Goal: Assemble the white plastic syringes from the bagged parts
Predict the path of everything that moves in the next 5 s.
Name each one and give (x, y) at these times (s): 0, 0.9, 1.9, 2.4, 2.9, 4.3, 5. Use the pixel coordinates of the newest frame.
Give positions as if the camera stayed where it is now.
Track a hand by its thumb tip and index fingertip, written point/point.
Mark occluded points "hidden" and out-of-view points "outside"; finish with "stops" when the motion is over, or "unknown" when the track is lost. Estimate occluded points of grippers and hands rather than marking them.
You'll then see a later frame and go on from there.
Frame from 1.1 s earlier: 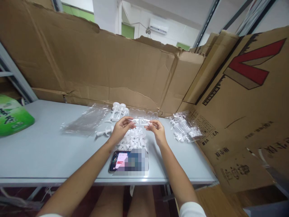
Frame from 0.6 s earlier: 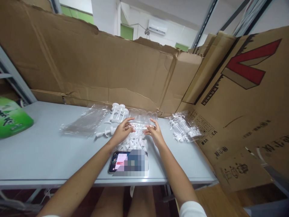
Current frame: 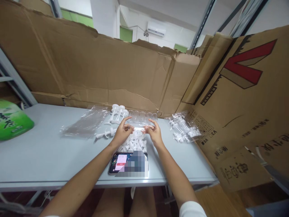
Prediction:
clear plastic bag: (140, 122) (143, 121) (143, 114) (139, 118) (95, 113) (90, 119) (86, 121)
left hand: (134, 127)/(131, 117) (130, 126)/(131, 120) (130, 128)/(133, 115) (125, 126)/(130, 114) (75, 123)/(81, 113) (102, 118)/(103, 114) (102, 116)/(101, 119)

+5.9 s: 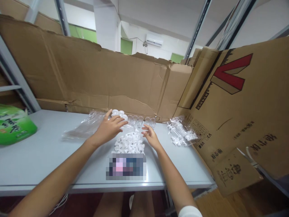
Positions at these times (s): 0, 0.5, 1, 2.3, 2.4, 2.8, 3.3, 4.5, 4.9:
clear syringe barrel: (128, 128) (143, 129) (146, 129) (143, 130) (142, 130) (145, 128) (142, 131) stops
white syringe plunger: (122, 129) (145, 117) (159, 125) (153, 125) (153, 125) (156, 126) (155, 127) stops
left hand: (122, 128)/(129, 124) (134, 126)/(139, 118) (136, 134)/(137, 134) (136, 137)/(134, 140) (134, 134)/(132, 141) (135, 133)/(134, 133) (131, 131)/(132, 140) (131, 128)/(131, 138) (132, 129)/(134, 130)
right hand: (144, 132)/(144, 125) (142, 136)/(142, 129) (144, 133)/(143, 130) (142, 132)/(141, 129) (141, 133)/(140, 129) (142, 132)/(141, 129) (139, 134)/(139, 130) (138, 137)/(141, 129) (140, 135)/(143, 125)

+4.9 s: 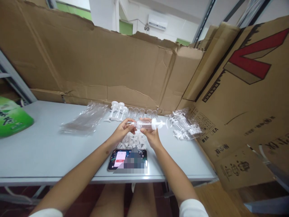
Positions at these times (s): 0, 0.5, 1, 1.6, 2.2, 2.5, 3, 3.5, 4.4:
clear syringe barrel: (144, 124) (150, 121) (149, 121) (151, 119) (133, 129) (134, 128) (138, 126) (153, 119) (155, 118)
white syringe plunger: (160, 124) (163, 119) (162, 117) (156, 109) (129, 120) (129, 120) (125, 118) (113, 109) (115, 105)
left hand: (133, 123)/(135, 123) (118, 125)/(118, 120) (120, 123)/(122, 123) (123, 117)/(125, 117) (129, 124)/(135, 119) (130, 123)/(135, 117) (123, 116)/(126, 114) (115, 109)/(116, 107) (116, 113)/(118, 112)
right hand: (141, 130)/(145, 119) (147, 124)/(150, 117) (147, 124)/(150, 117) (148, 124)/(149, 118) (134, 134)/(131, 130) (135, 133)/(133, 126) (140, 131)/(141, 123) (154, 121)/(156, 117) (158, 121)/(159, 117)

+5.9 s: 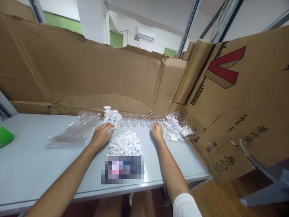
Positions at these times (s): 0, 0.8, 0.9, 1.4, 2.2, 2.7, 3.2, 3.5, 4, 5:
clear bag of white parts: (179, 126) (179, 126) (179, 126) (180, 127) (179, 127) (170, 114) (140, 126) (130, 123) (110, 114) (119, 115)
white and clear syringe: hidden hidden hidden hidden hidden (171, 118) (141, 129) (131, 126) (111, 114) (119, 116)
left hand: (113, 130)/(114, 127) (115, 131)/(116, 129) (115, 131)/(116, 129) (115, 132)/(118, 130) (116, 132)/(118, 130) (119, 130)/(120, 124) (122, 129)/(125, 121) (113, 125)/(118, 122) (95, 122)/(97, 116) (103, 123)/(106, 118)
right hand: (154, 126)/(153, 123) (160, 125)/(157, 121) (170, 124)/(169, 118) (183, 130)/(193, 133) (186, 128)/(190, 128) (178, 122)/(183, 118) (154, 127)/(154, 118) (153, 124)/(151, 119) (161, 122)/(159, 121) (153, 124)/(150, 123)

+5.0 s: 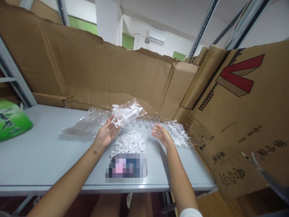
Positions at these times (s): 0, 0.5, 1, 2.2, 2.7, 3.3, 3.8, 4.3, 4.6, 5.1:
clear bag of white parts: (127, 114) (143, 126) (146, 124) (143, 125) (146, 125) (149, 126) (148, 126) (152, 123) (152, 123) (149, 123)
white and clear syringe: (127, 116) (144, 130) (148, 128) (144, 130) (146, 129) (150, 130) (149, 130) (151, 127) (151, 127) (147, 129)
left hand: (111, 121)/(115, 116) (128, 128)/(132, 125) (128, 127)/(134, 128) (128, 130)/(127, 124) (129, 132)/(128, 122) (130, 136)/(130, 138) (131, 137)/(132, 138) (131, 139)/(137, 133) (132, 141)/(136, 139) (125, 127)/(128, 126)
right hand: (159, 126)/(156, 125) (149, 132)/(148, 130) (154, 127)/(153, 128) (151, 128)/(150, 128) (153, 127)/(152, 127) (157, 126)/(155, 125) (155, 126)/(154, 125) (157, 126)/(157, 125) stops

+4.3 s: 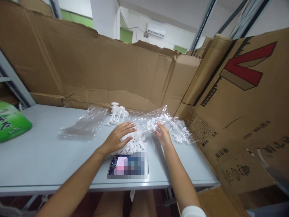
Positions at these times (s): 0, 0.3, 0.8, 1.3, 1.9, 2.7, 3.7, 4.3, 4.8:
clear bag of white parts: (153, 121) (152, 120) (150, 120) (148, 121) (148, 120) (145, 121) (147, 118) (154, 118) (153, 117)
white and clear syringe: (152, 124) (152, 124) (147, 126) (144, 128) (144, 128) (140, 128) (132, 122) (107, 117) (109, 138)
left hand: (132, 138)/(137, 131) (132, 140)/(137, 137) (125, 126)/(128, 125) (129, 129)/(132, 127) (129, 134)/(134, 125) (127, 128)/(131, 123) (118, 124)/(120, 121) (94, 124)/(93, 117) (97, 153)/(105, 145)
right hand: (158, 123)/(158, 122) (158, 123)/(158, 123) (158, 123)/(159, 123) (155, 125)/(156, 125) (163, 121)/(155, 121) (154, 125)/(152, 123) (160, 123)/(155, 122) (170, 122)/(166, 120) (169, 122)/(165, 120)

